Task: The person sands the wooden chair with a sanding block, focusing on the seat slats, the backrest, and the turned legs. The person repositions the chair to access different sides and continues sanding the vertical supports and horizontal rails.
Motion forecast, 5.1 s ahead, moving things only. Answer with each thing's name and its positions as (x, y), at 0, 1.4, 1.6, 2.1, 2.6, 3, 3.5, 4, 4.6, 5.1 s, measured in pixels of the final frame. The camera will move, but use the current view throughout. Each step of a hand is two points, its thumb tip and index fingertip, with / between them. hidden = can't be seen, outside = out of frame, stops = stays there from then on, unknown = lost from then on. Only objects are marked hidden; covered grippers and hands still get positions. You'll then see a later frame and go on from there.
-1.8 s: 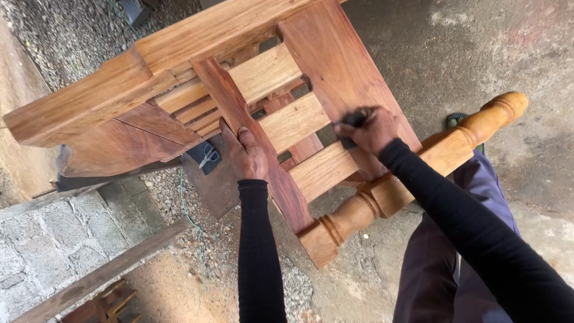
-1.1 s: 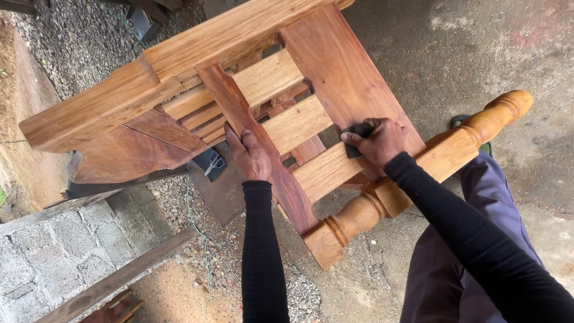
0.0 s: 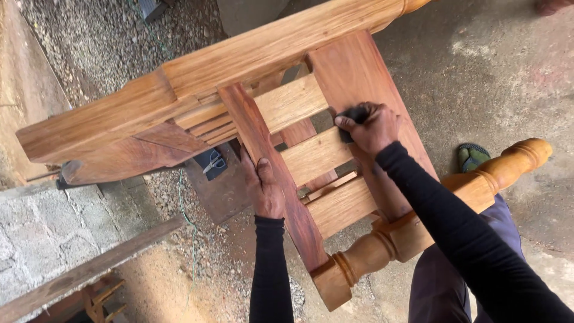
dark sanding block: (352, 120) (349, 117) (343, 106) (355, 129) (338, 94) (334, 79) (354, 116) (346, 169) (269, 157) (266, 158)
left hand: (260, 160)/(242, 142) (258, 162)/(237, 145) (257, 163)/(239, 144) (257, 161)/(239, 141) (258, 164)/(241, 144) (258, 162)/(243, 144) (256, 164)/(240, 143) (252, 166)/(240, 148) (241, 172)/(244, 156) (242, 165)/(247, 151)
right hand: (335, 120)/(349, 117) (333, 112)/(346, 111) (329, 107)/(343, 108) (338, 132)/(342, 125) (320, 96)/(334, 90) (318, 79)/(329, 75) (341, 117)/(349, 110) (346, 175)/(345, 146) (270, 165)/(267, 148) (266, 163)/(266, 150)

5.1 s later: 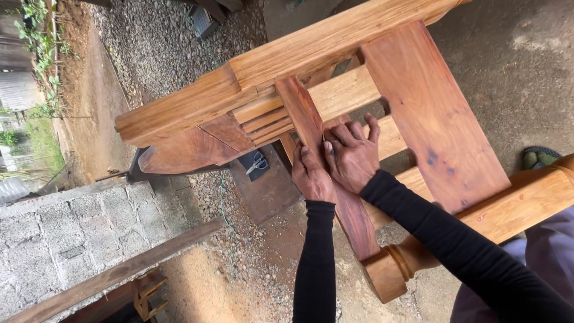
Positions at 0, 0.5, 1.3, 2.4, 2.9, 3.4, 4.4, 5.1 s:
dark sanding block: (326, 141) (328, 137) (379, 154) (334, 162) (333, 162) (332, 162) (300, 128) (302, 117)
left hand: (302, 148)/(304, 137) (303, 145)/(306, 135) (308, 158)/(293, 142) (337, 160)/(332, 140) (341, 161)/(332, 140) (336, 159)/(329, 141) (305, 136)/(301, 115) (303, 120)/(298, 102)
right hand: (326, 145)/(327, 133) (331, 147)/(328, 128) (396, 137)/(379, 141) (374, 114)/(399, 64) (366, 81)/(389, 66) (385, 129)/(404, 83) (336, 165)/(333, 132) (329, 148)/(332, 130)

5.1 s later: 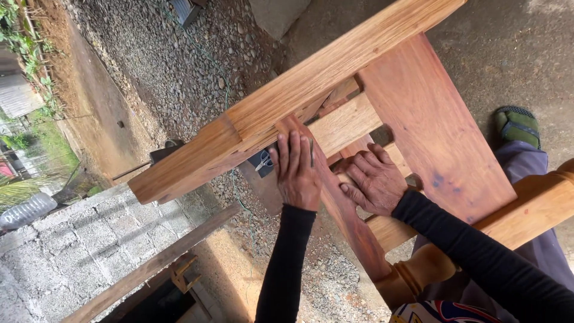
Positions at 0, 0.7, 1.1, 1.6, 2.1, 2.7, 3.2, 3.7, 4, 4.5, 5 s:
dark sanding block: (310, 154) (356, 188) hidden hidden hidden hidden hidden (375, 149) (365, 150) hidden hidden
wooden chair: (345, 153) (344, 159) (338, 157) (337, 160) (337, 158) (341, 155) (340, 155) (339, 157) (338, 155) stops
left hand: (312, 157)/(305, 139) (359, 190)/(350, 171) (374, 151)/(362, 172) (378, 157)/(370, 159) (364, 161)/(362, 168) (379, 157)/(372, 152) (391, 160)/(377, 143) (403, 174)/(403, 148) (382, 181)/(385, 155) (367, 150)/(365, 163) (373, 157)/(367, 169)
right hand: (343, 187)/(343, 166) (389, 164)/(385, 146) (429, 103)/(449, 96) (431, 99)/(449, 106) (434, 98)/(447, 110) (437, 96)/(447, 109) (437, 96)/(448, 109) (441, 94)/(448, 104) (442, 91)/(448, 103) stops

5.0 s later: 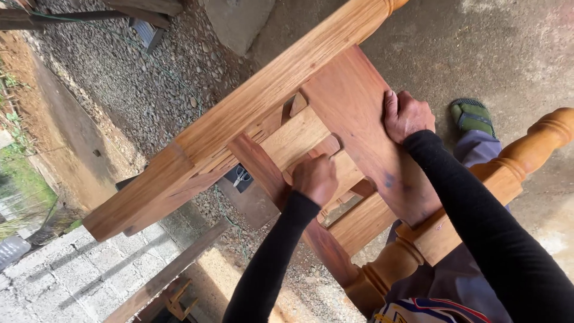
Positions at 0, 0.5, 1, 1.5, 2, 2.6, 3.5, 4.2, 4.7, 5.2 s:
dark sanding block: hidden hidden (300, 176) (325, 153) (264, 158) hidden hidden hidden hidden hidden
left hand: (332, 163)/(328, 175) (341, 162)/(338, 159) (330, 195)/(323, 169) (343, 178)/(349, 151) (296, 163)/(284, 146) (311, 124)/(306, 106) (285, 126)/(284, 128) (287, 128)/(287, 120) (306, 111)/(302, 115) (293, 134)/(294, 121)
right hand: (388, 92)/(396, 104) (391, 93)/(398, 105) (390, 93)/(396, 105) (391, 92)/(398, 104) (381, 123)/(399, 100) (336, 200)/(344, 139) (355, 178)/(355, 123) (352, 182)/(354, 123) (350, 186)/(355, 125) (354, 182)/(354, 124)

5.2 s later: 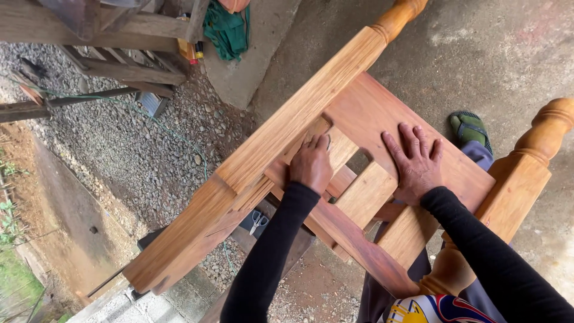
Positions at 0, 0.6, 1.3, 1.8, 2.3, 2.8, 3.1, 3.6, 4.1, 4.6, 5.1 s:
dark sanding block: hidden hidden (312, 132) (310, 134) (301, 155) (312, 135) (318, 127) (319, 135) (370, 140) (334, 123) (335, 131)
left hand: (325, 151)/(323, 139) (338, 141)/(334, 118) (336, 156)/(337, 131) (334, 157)/(334, 136) (323, 180)/(323, 158) (341, 153)/(335, 131) (342, 141)/(336, 122) (350, 144)/(343, 128) (317, 186)/(300, 170) (287, 185)/(273, 172) (283, 185)/(270, 175)
right hand: (393, 191)/(384, 132) (397, 190)/(386, 132) (395, 187)/(386, 133) (396, 180)/(385, 134) (396, 179)/(385, 132) (397, 185)/(386, 135) (396, 181)/(387, 133) (389, 186)/(387, 133) (374, 147)/(374, 140) (324, 139)/(320, 121) (327, 138)/(320, 123)

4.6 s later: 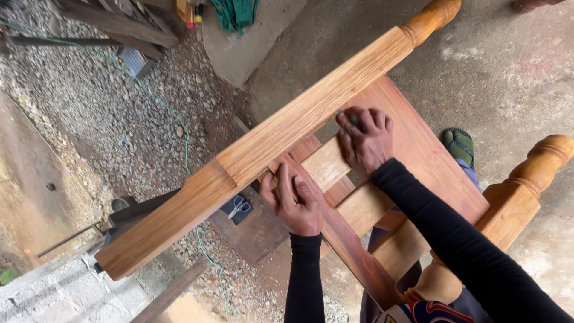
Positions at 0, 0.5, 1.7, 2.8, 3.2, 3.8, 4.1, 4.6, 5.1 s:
dark sanding block: (352, 120) (353, 128) (300, 172) (294, 201) (342, 266) (330, 231) (326, 219) (326, 212) (325, 202)
wooden chair: (330, 179) (328, 179) (331, 172) (333, 175) (333, 179) (327, 173) (320, 171) stops
left hand: (295, 179)/(282, 163) (291, 179)/(277, 166) (281, 180)/(268, 165) (271, 183)/(285, 169) (274, 185)/(288, 173) (278, 187)/(284, 176) (283, 193)/(290, 181) stops
right hand: (339, 136)/(339, 116) (342, 135)/(338, 118) (293, 177)/(288, 160) (297, 208)/(287, 193) (345, 280)/(336, 259) (326, 241)/(322, 222) (329, 229)/(324, 209) (331, 221)/(324, 205) (327, 207)/(320, 195)

